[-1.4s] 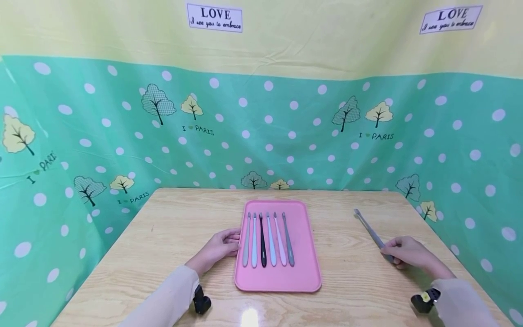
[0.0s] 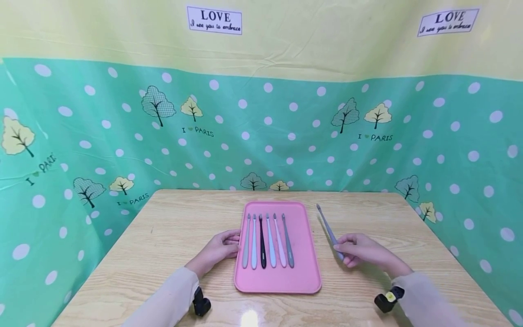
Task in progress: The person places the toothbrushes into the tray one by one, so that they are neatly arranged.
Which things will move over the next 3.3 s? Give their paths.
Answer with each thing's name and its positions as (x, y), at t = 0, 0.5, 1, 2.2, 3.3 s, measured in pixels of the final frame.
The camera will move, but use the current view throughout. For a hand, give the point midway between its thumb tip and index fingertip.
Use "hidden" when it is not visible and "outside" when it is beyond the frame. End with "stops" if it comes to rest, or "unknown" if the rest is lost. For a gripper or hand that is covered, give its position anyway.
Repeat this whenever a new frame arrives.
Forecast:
gray toothbrush: (330, 233) (312, 236) (303, 236) (298, 240) (298, 239)
right hand: (334, 249) (315, 252) (303, 254) (297, 253) (298, 249)

